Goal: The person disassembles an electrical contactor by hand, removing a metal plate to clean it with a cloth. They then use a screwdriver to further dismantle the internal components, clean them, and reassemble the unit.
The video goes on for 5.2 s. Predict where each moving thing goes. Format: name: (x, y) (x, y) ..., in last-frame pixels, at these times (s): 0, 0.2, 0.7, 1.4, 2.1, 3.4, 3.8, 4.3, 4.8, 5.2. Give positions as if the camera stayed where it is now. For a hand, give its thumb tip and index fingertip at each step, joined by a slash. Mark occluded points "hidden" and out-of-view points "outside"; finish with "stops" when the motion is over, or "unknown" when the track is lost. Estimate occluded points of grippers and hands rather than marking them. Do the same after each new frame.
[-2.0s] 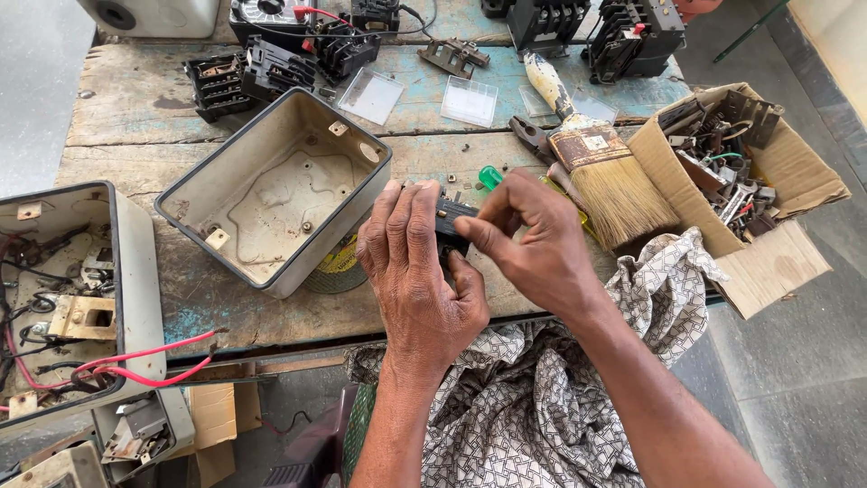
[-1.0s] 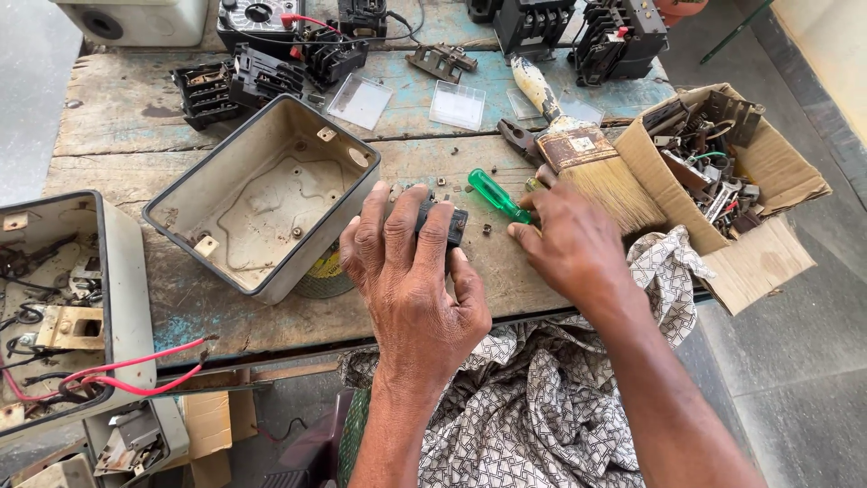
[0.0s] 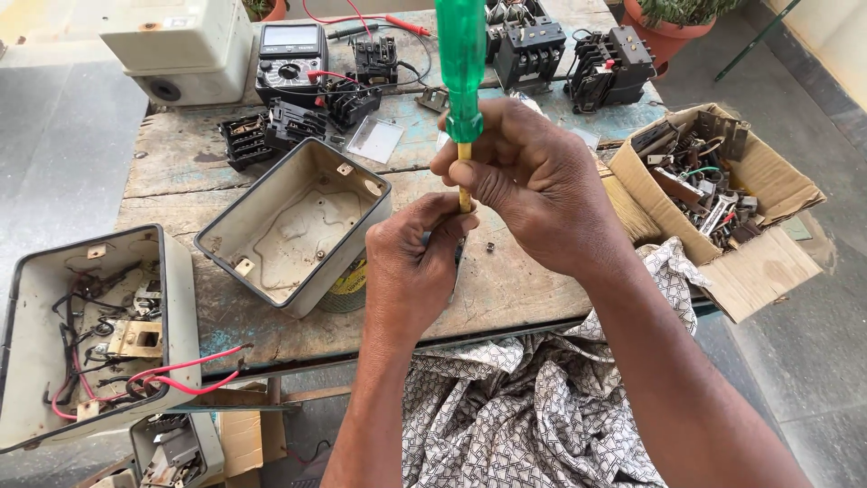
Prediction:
green-handled screwdriver: (465, 125) (464, 129) (471, 132) (467, 143) (494, 147) (498, 142) (487, 143) (477, 153) (476, 146) (482, 148)
left hand: (468, 217)/(470, 199) (465, 219)/(469, 199) (466, 218)/(468, 198) (464, 219)/(464, 200) (470, 215)/(478, 199) (473, 221)/(472, 208) (476, 224)/(470, 200) (471, 213)/(473, 206) (471, 222)/(475, 214) (472, 228)/(478, 219)
right hand: (455, 169)/(454, 122) (455, 175)/(455, 139) (460, 176)/(463, 137) (458, 185)/(454, 139) (459, 198)/(461, 167) (449, 195)/(462, 177) (444, 197)/(459, 170) (445, 205)/(454, 176) (528, 156)/(475, 96) (514, 18)/(491, 105)

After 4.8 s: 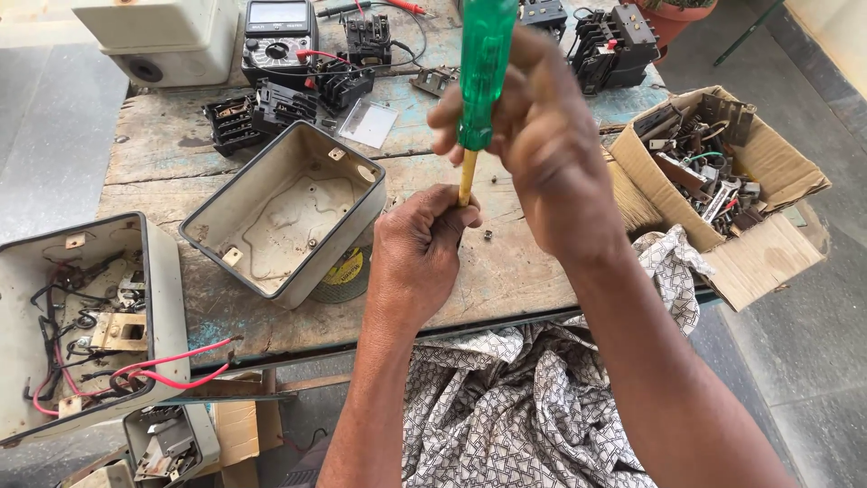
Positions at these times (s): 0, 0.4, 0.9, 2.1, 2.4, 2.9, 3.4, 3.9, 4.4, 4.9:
black contactor block: (444, 235) (447, 232) (448, 229) (428, 238) (427, 233) (420, 237) (414, 240) (426, 229) (437, 124) (429, 128)
green-handled screwdriver: (475, 130) (482, 135) (491, 137) (550, 90) (481, 157) (490, 175) (506, 191) stops
left hand: (468, 212)/(473, 204) (470, 218)/(476, 209) (486, 228)/(475, 222) (445, 250)/(423, 188) (467, 264)/(382, 172) (374, 224)/(385, 204) (373, 230)/(388, 210) (390, 224)/(384, 198) (417, 124)/(401, 131) (415, 139)/(387, 138)
right hand: (531, 142)/(474, 77) outside/(491, 87) outside/(505, 69) outside/(529, 20) (464, 173)/(476, 174) (478, 178)/(476, 160) (439, 256)/(446, 214) (435, 269)/(448, 198) (447, 160)/(455, 97) (440, 162)/(440, 102)

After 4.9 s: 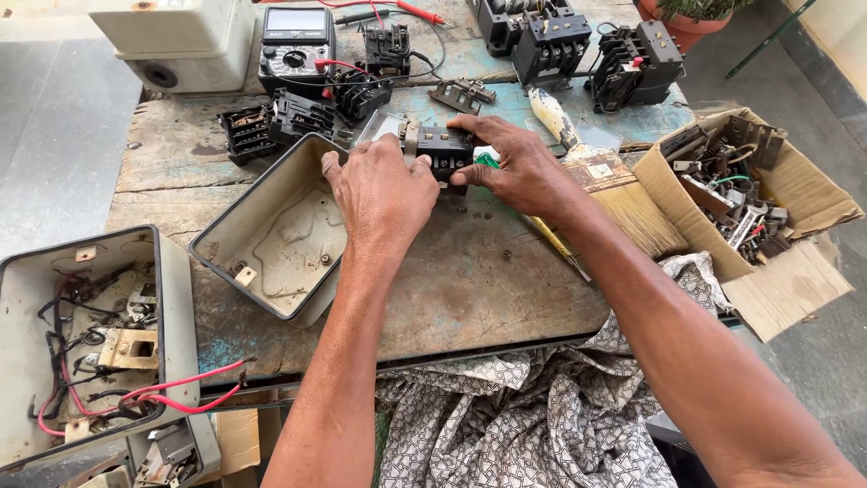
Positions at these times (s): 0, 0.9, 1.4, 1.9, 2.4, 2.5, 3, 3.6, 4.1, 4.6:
black contactor block: (440, 153) (440, 159) (425, 176) (431, 167) stops
black overload relay with red button: (303, 117) (303, 117) (299, 120) (279, 119) (262, 105) (263, 89) (311, 63) (399, 111) (459, 184) (478, 223)
left hand: (424, 161)/(395, 158) (424, 178)/(406, 115) (278, 122)/(299, 93) (238, 126)/(249, 97) (229, 125)/(238, 83) (222, 108)/(230, 70) (328, 129)/(273, 45) (383, 167)/(350, 55) (449, 234)/(438, 142) (470, 276)/(469, 189)
right hand: (451, 186)/(451, 123) (433, 177)/(423, 125) (383, 132)/(382, 113) (292, 128)/(302, 93) (274, 137)/(279, 83) (282, 125)/(288, 61) (355, 96)/(329, 5) (425, 177)/(431, 79) (439, 237)/(455, 160) (450, 261)/(459, 198)

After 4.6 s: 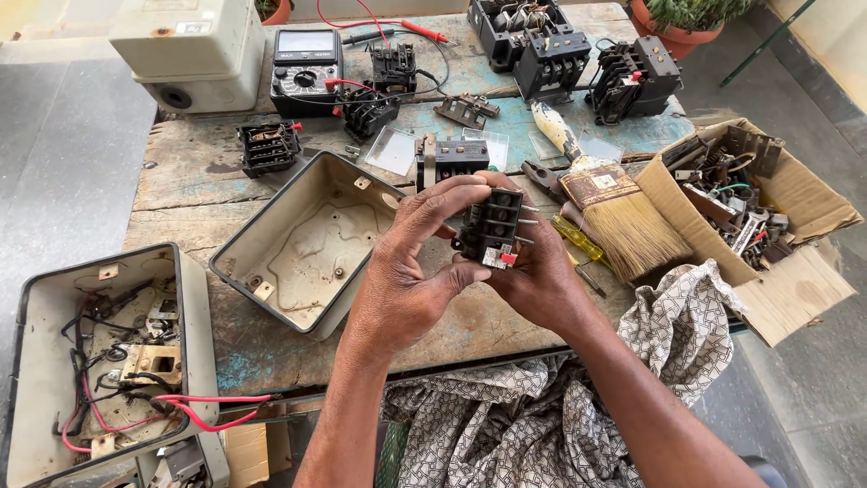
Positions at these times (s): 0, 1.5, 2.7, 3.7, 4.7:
black overload relay with red button: (492, 228) (467, 287) (479, 303) (456, 289) (445, 289)
small yellow screwdriver: (578, 240) hidden (611, 282) (514, 363) (513, 370)
left hand: (485, 279)/(485, 194) (458, 280)/(468, 249) (486, 321)/(488, 263) (467, 288)/(454, 251) (453, 289)/(446, 250)
right hand: (463, 266)/(471, 204) (547, 252)/(552, 233) (629, 242)/(643, 224) (504, 340)/(508, 312) (499, 344)/(505, 319)

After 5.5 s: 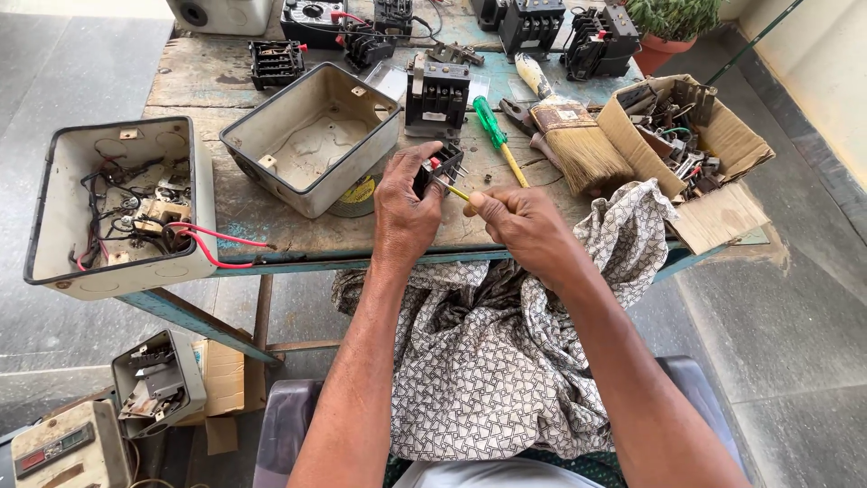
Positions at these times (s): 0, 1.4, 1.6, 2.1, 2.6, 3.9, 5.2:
right hand: (472, 198)/(467, 222) (465, 195)/(469, 187) (473, 196)/(474, 189) (458, 207)/(471, 179) (458, 204)/(469, 186) stops

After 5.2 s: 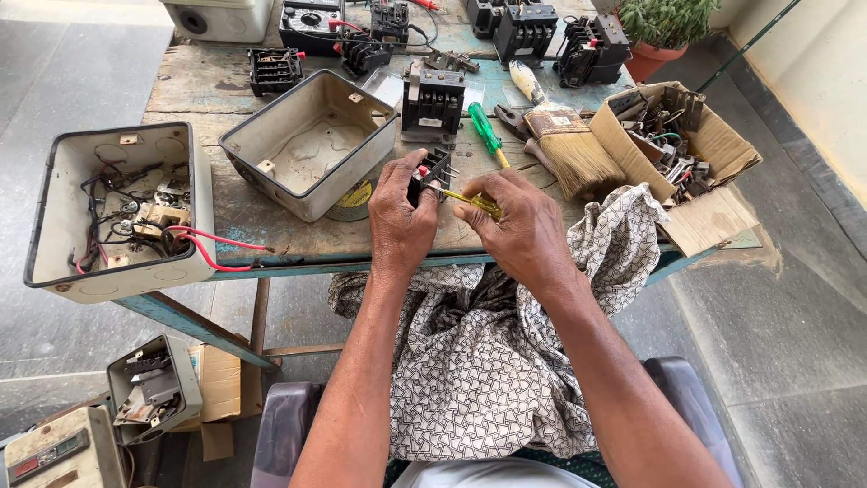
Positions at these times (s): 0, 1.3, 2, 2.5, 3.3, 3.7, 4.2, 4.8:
black overload relay with red button: (429, 175) (423, 171) (427, 171) (427, 171) (422, 176) (428, 180) (436, 177) (412, 202)
small yellow screwdriver: (475, 202) (457, 198) (455, 201) (468, 197) (484, 192) (487, 194) (494, 196) (504, 199)
left hand: (430, 185)/(422, 149) (421, 194)/(412, 148) (422, 191)/(414, 150) (422, 193)/(415, 150) (425, 191)/(411, 151) (431, 192)/(416, 151) (424, 185)/(418, 147) (342, 159)/(406, 167)
right hand: (455, 213)/(469, 197) (427, 189)/(434, 178) (425, 187)/(435, 184) (426, 194)/(434, 185) (496, 182)/(500, 175) (474, 211)/(483, 196) (424, 220)/(456, 152) (404, 233)/(426, 171)

